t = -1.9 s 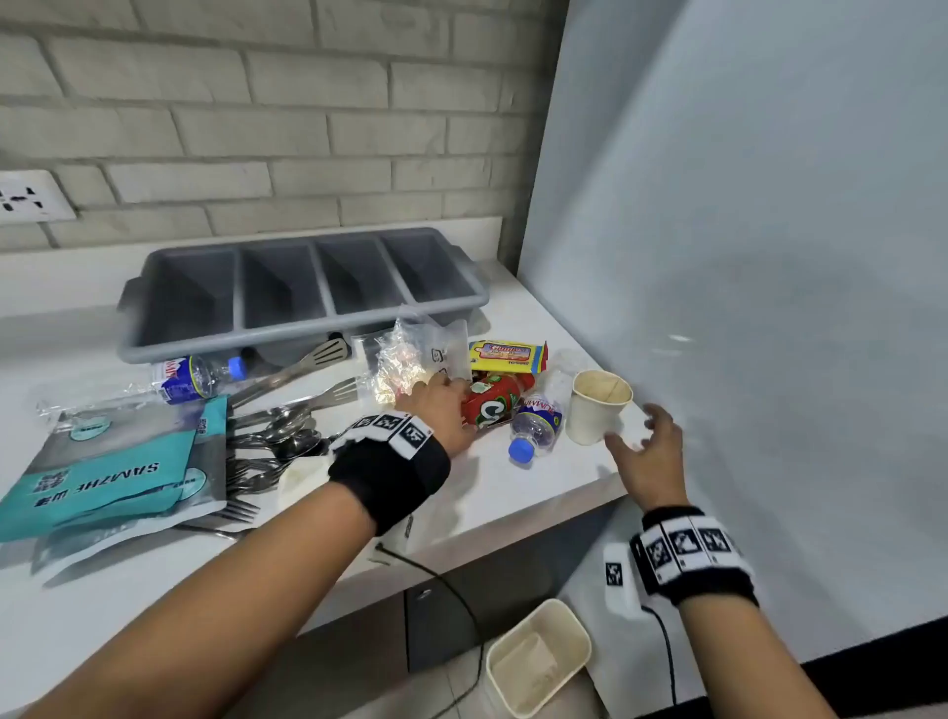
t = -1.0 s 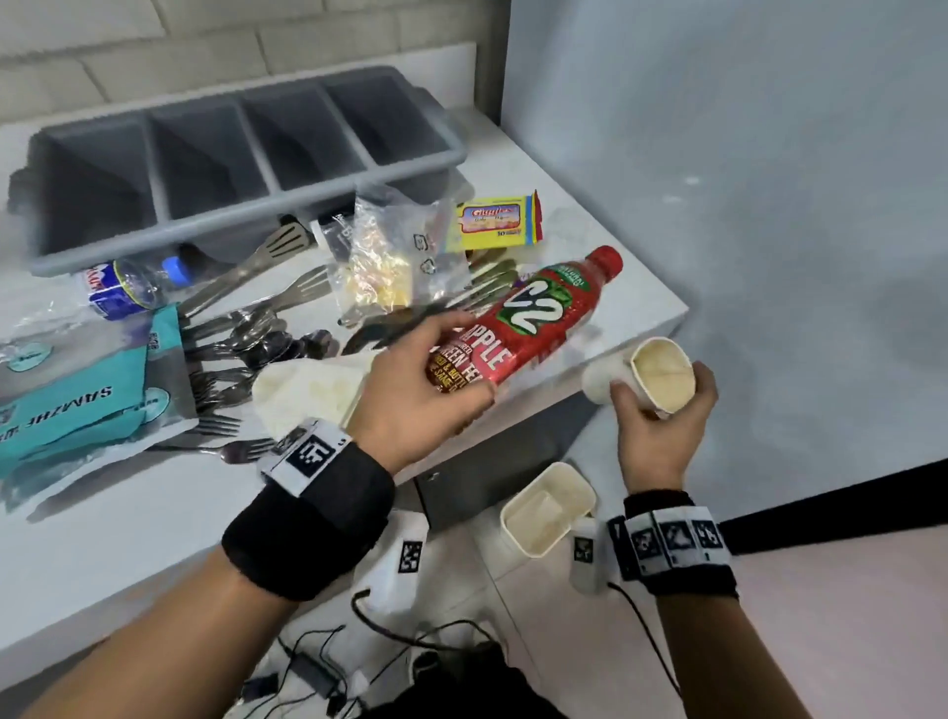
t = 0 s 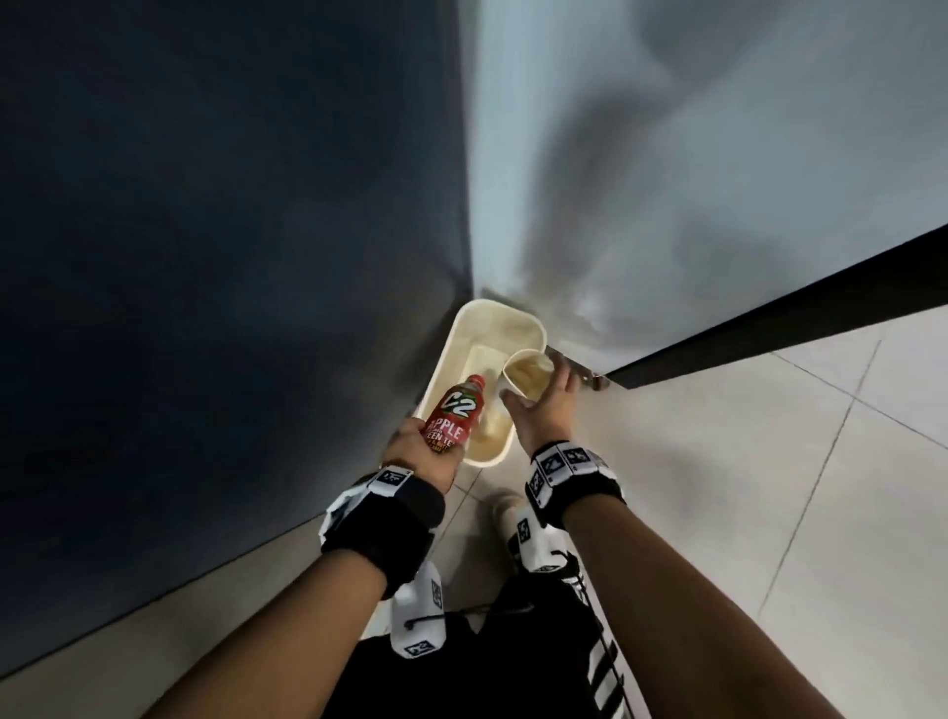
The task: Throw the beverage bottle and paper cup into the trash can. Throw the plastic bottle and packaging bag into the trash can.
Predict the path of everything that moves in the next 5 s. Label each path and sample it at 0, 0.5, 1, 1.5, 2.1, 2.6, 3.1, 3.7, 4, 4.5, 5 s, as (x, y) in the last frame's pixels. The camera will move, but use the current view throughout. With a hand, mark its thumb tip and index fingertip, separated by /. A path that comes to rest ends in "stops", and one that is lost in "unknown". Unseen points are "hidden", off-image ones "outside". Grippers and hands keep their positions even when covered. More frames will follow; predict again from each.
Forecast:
red C2 tea bottle: (455, 414) (457, 399) (443, 424) (430, 449) (430, 449) (430, 449) (430, 449) (430, 449) hidden hidden hidden
white paper cup: (524, 377) (495, 357) stops
clear plastic bottle with blue cap: hidden hidden hidden hidden hidden hidden hidden hidden hidden (537, 425) (496, 394)
clear plastic packaging bag: hidden hidden hidden hidden hidden hidden hidden hidden (493, 357) (483, 389) (467, 374)
left hand: (468, 442)/(427, 424) (460, 424)/(445, 406) unknown
right hand: (503, 394)/(550, 354) (522, 392)/(528, 366) unknown

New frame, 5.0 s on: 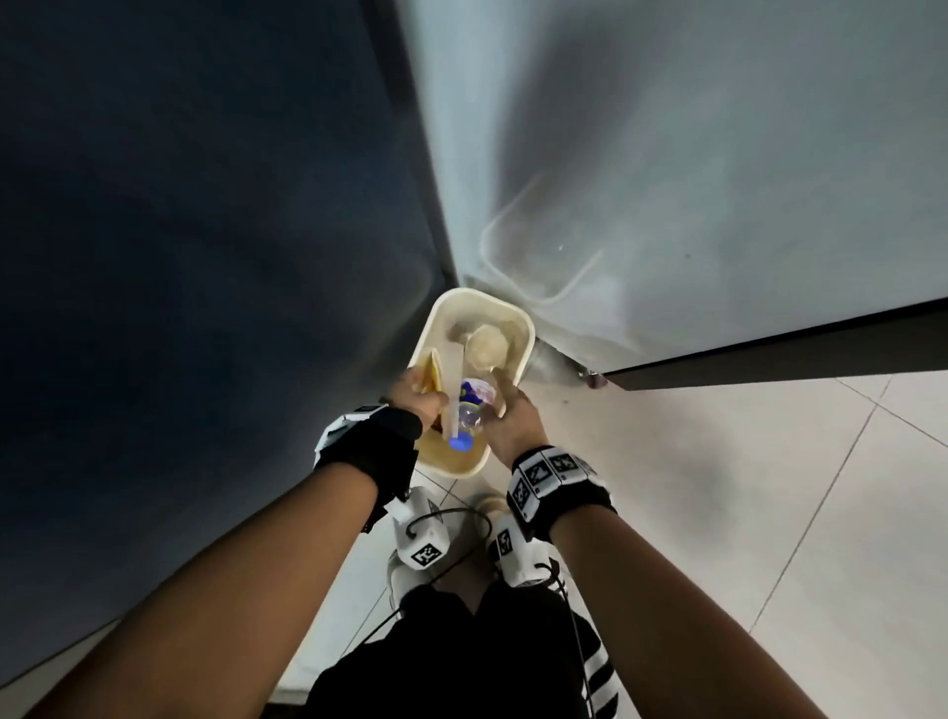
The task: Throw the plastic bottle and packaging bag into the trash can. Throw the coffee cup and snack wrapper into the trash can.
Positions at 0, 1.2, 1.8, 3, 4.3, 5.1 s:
clear plastic bottle with blue cap: (472, 403) (394, 433) (394, 433) (394, 433) hidden hidden
black Bistro coffee cup: hidden hidden hidden hidden (422, 444) (453, 408)
colorful snack wrappers: hidden hidden hidden hidden (470, 409) (486, 397)

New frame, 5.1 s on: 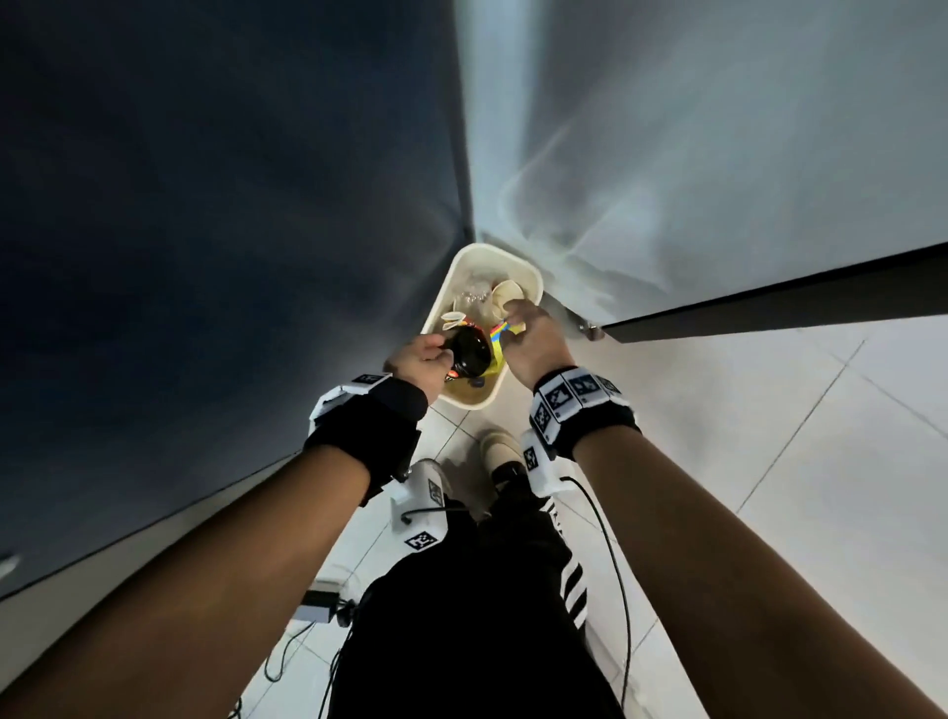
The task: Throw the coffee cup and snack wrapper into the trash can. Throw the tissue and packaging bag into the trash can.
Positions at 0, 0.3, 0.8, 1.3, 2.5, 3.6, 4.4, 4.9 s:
stained white tissue: hidden hidden hidden hidden hidden hidden (550, 315) (514, 312)
teal packaging bags: hidden hidden hidden hidden hidden hidden (452, 283) (484, 312)
left hand: (445, 354)/(437, 342) (429, 342)/(421, 307) unknown
right hand: (510, 335)/(504, 309) (492, 333)/(469, 301) unknown

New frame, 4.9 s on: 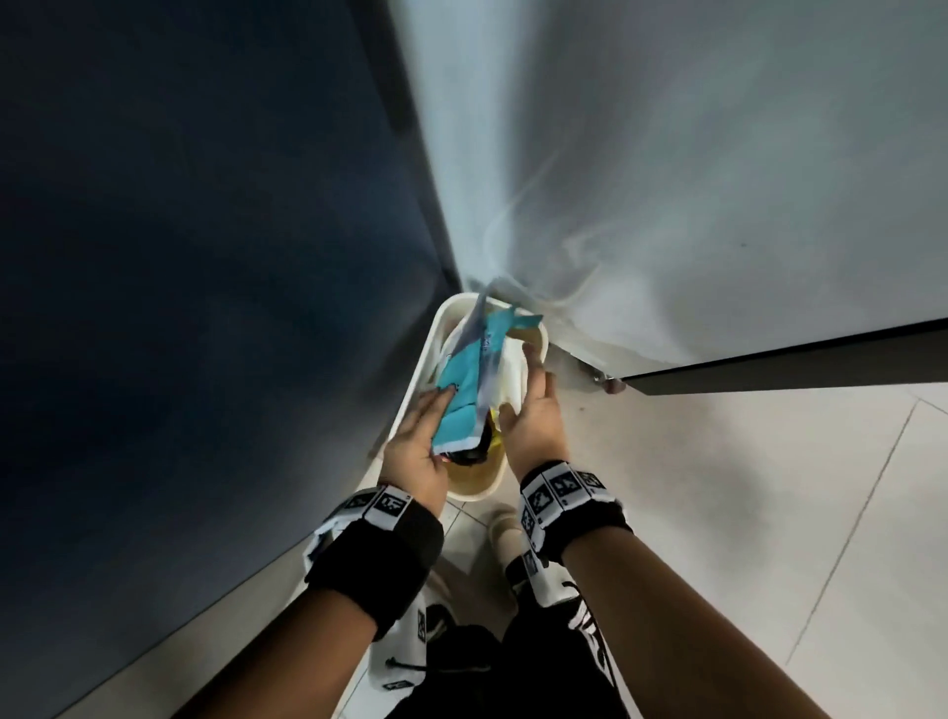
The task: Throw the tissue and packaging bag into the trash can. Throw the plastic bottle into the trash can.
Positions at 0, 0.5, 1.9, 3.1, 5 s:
teal packaging bags: (474, 374) (472, 366) (471, 398) stops
left hand: (423, 451)/(447, 387) (472, 403)/(438, 384) unknown
right hand: (512, 407)/(523, 349) (484, 399)/(494, 373) unknown

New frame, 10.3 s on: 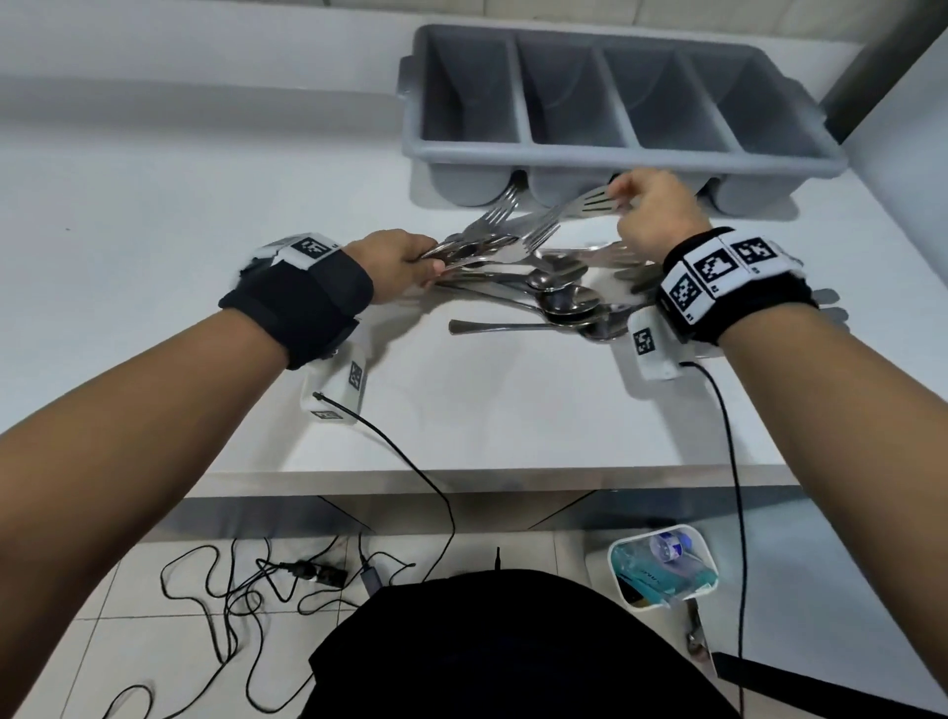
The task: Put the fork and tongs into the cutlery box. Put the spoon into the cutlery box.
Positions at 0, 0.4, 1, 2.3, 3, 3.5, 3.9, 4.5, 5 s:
bunch of metal forks: (477, 242) (471, 183) (446, 167) (458, 111) (474, 111) stops
metal slotted tongs: (570, 225) (542, 236) (587, 220) (559, 66) (553, 106) stops
bunch of metal spoons: (545, 295) (545, 295) (545, 295) (545, 295) (545, 295) (541, 291) (541, 286) (552, 268) (576, 246)
left hand: (438, 263)/(429, 282) (449, 208)/(457, 226) (426, 200)/(450, 183) (499, 107)/(486, 115) (506, 90)/(511, 79) (499, 290)/(504, 278) (506, 276)/(501, 279) (532, 274)/(536, 269) (541, 280)/(532, 287)
right hand: (621, 207)/(603, 187) (580, 262)/(577, 181) (644, 254)/(655, 183) (554, 90)/(588, 101) (576, 88)/(579, 89) (563, 310)/(590, 298) (597, 294)/(598, 295) (595, 242)/(589, 244) (620, 228)/(603, 208)

